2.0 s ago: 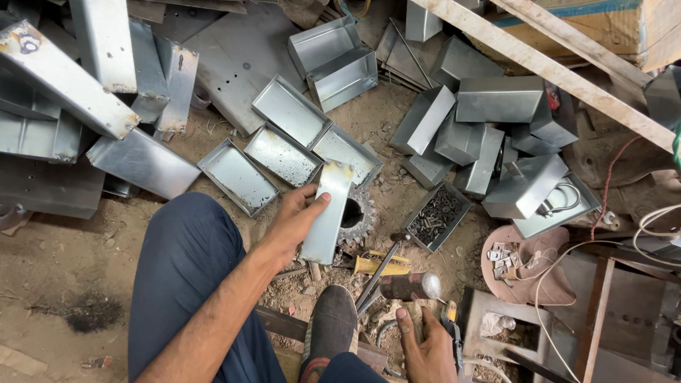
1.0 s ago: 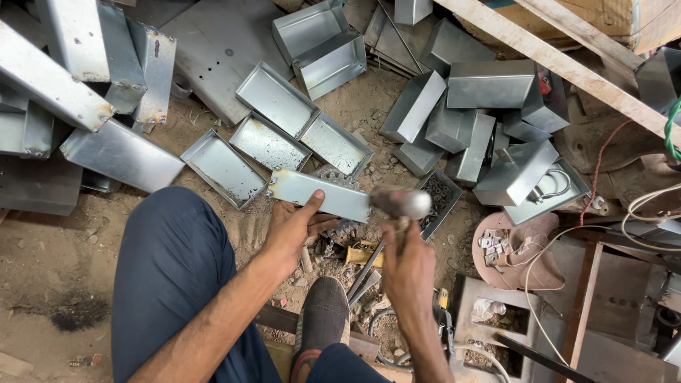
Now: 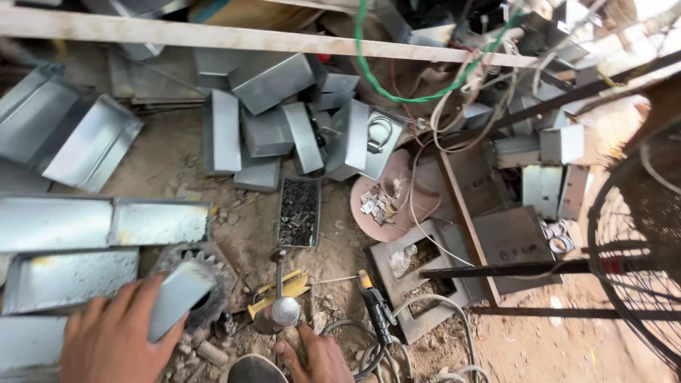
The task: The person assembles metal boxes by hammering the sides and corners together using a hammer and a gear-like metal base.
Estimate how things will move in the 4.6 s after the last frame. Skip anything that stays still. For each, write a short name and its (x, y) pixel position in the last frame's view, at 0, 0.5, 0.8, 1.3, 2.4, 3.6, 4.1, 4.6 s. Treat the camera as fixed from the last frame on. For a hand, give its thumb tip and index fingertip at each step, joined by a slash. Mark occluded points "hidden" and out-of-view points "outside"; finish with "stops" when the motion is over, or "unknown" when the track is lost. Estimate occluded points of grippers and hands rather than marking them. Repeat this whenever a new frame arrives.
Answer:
open rectangular sheet-metal box: (177, 300) (168, 313) (174, 310) (156, 321) (142, 315) (139, 311) (160, 305) (114, 330)
reddish hammer with wooden handle: (288, 324) (255, 313) (230, 298) (268, 306) (221, 290) (227, 311) (247, 322) (225, 321)
left hand: (176, 325)/(158, 277) (179, 338)/(149, 291) (182, 332)/(154, 301) (144, 303)/(118, 274) (107, 296)/(106, 262) (123, 295)/(105, 267) (174, 297)/(139, 263) (131, 343)/(98, 313)
right hand: (283, 352)/(301, 329) (248, 326)/(273, 310) (235, 317)/(257, 305) (268, 335)/(282, 314) (213, 310)/(226, 305) (237, 323)/(246, 323) (250, 336)/(253, 320) (223, 341)/(225, 333)

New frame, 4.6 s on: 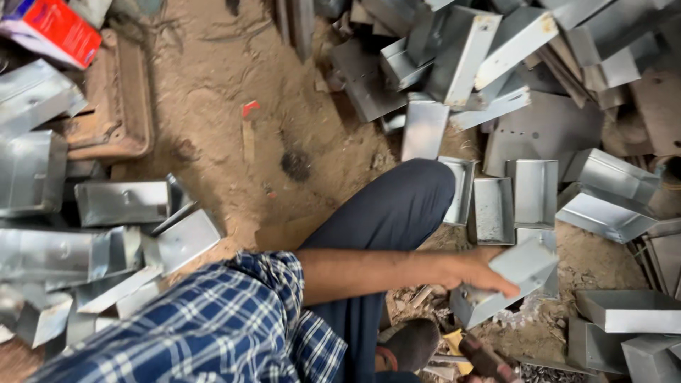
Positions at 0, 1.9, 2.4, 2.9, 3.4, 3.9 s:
open rectangular sheet-metal box: (504, 282) hidden (480, 303) (475, 285) (482, 312) (483, 306)
reddish hammer with wooden handle: (486, 362) hidden (507, 367) (505, 331) outside (568, 353)
right hand: (469, 358)/(470, 357) outside (468, 381)/outside (474, 345)/(473, 366) outside (546, 381)/outside

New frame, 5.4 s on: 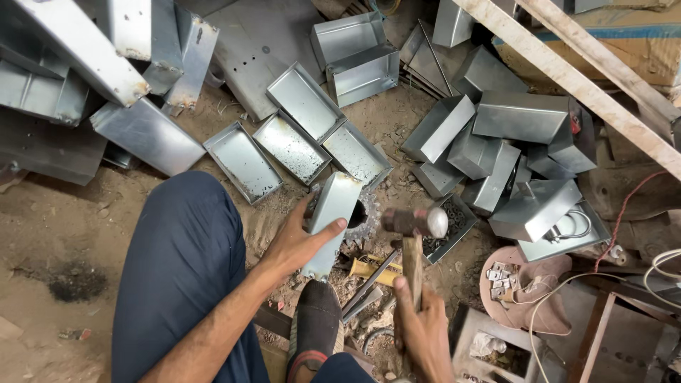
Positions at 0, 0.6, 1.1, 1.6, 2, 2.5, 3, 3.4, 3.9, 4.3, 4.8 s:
open rectangular sheet-metal box: (331, 224) (348, 184) (350, 186) (353, 186) (356, 187) (356, 182) (352, 186) (328, 173) (322, 187) (326, 191) (317, 185)
reddish hammer with wooden handle: (413, 239) (467, 248) (418, 222) (433, 186) (443, 230) (469, 260) (402, 267) (397, 266) (372, 244) (370, 248) (369, 228)
left hand: (340, 225)/(310, 195) (363, 221)/(317, 151) (361, 226)/(324, 151) (362, 228)/(329, 155) (363, 226)/(333, 153) (363, 225)/(333, 152) (361, 224)/(330, 153) (326, 180)/(323, 154) (271, 148)/(354, 155) (283, 151)/(348, 158) (303, 151)/(324, 167)
right hand: (406, 281)/(401, 311) (439, 306)/(441, 330) (401, 275)/(416, 283) (415, 241)/(417, 250) (424, 285)/(424, 273) (435, 315)/(430, 309) (399, 314)/(407, 310) (382, 305)/(391, 307) (360, 273)/(376, 271) (358, 270)/(373, 267) (373, 260)/(370, 280)

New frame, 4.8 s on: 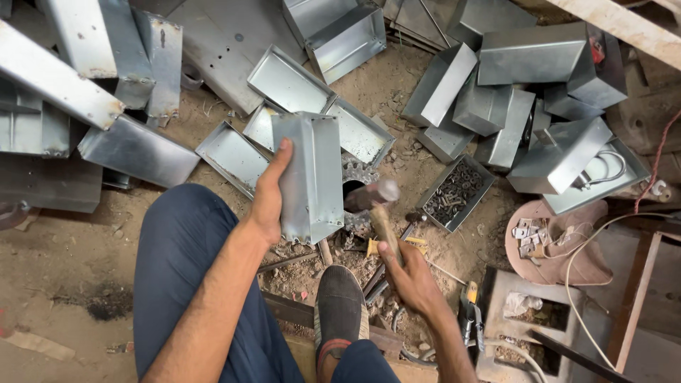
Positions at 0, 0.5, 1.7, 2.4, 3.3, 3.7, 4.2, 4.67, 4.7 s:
open rectangular sheet-metal box: (309, 177) (316, 170) (315, 175) (330, 177) (326, 179) (326, 205) (327, 201) (339, 216) (339, 217)
reddish hammer with wooden handle: (376, 209) (364, 198) (361, 200) (380, 203) (394, 210) (400, 223) (387, 224) (447, 206) (453, 204)
left hand: (284, 145)/(316, 154) (302, 156)/(332, 168) (304, 162)/(312, 152) (329, 164)/(321, 148) (324, 165)/(319, 149) (324, 188)/(319, 172) (333, 234)/(297, 155) (335, 262)/(329, 170) (335, 261)/(329, 169)
right hand: (384, 242)/(386, 261) (373, 235)/(390, 220) (363, 222)/(385, 206) (385, 236)/(394, 207) (391, 245)/(407, 219) (391, 252)/(415, 234) (382, 254)/(394, 250) (448, 242)/(443, 252) (449, 240)/(447, 250)

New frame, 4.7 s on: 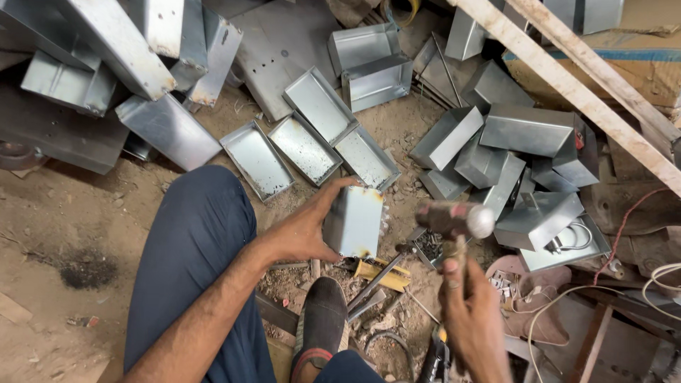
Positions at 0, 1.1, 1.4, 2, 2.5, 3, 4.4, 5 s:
open rectangular sheet-metal box: (354, 222) (362, 211) (364, 208) (354, 216) (355, 218) (383, 209) (363, 169) (367, 171)
reddish hammer with wooden handle: (454, 234) (467, 175) (479, 243) (488, 271) (438, 249) (456, 280) (467, 234) (448, 226)
left hand: (340, 262)/(356, 179) (355, 259)/(354, 178) (371, 252)/(372, 186) (370, 238)/(374, 200) (377, 246)/(370, 207) (375, 250)/(366, 185) (377, 207)/(332, 147) (376, 208)/(333, 148)
right hand: (447, 262)/(439, 276) (455, 214)/(452, 229) (473, 274)/(453, 289) (462, 299)/(457, 313) (425, 275)/(419, 287) (447, 305)/(434, 319) (448, 263)/(438, 272) (433, 255)/(433, 264)

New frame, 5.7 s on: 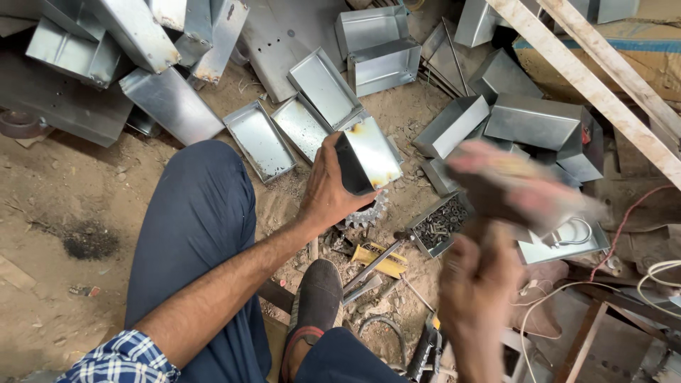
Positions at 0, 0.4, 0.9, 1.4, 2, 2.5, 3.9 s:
open rectangular sheet-metal box: (367, 157) (368, 153) (378, 164) (370, 163) (380, 158) (340, 214) (346, 206)
reddish hammer with wooden handle: (508, 206) (469, 205) (414, 213) (429, 192) (436, 163) (396, 223) (402, 292)
left hand: (378, 195)/(338, 132) (377, 191)/(336, 128) (384, 199)/(354, 137) (383, 202)/(350, 136) (387, 199)/(356, 132) (358, 213)/(329, 186) (349, 240)/(362, 176)
right hand: (462, 234)/(458, 234) (445, 240)/(455, 253) (406, 244)/(415, 252) (414, 222)/(434, 219) (426, 202)/(435, 216) (391, 247)/(400, 255) (391, 312)/(390, 316)

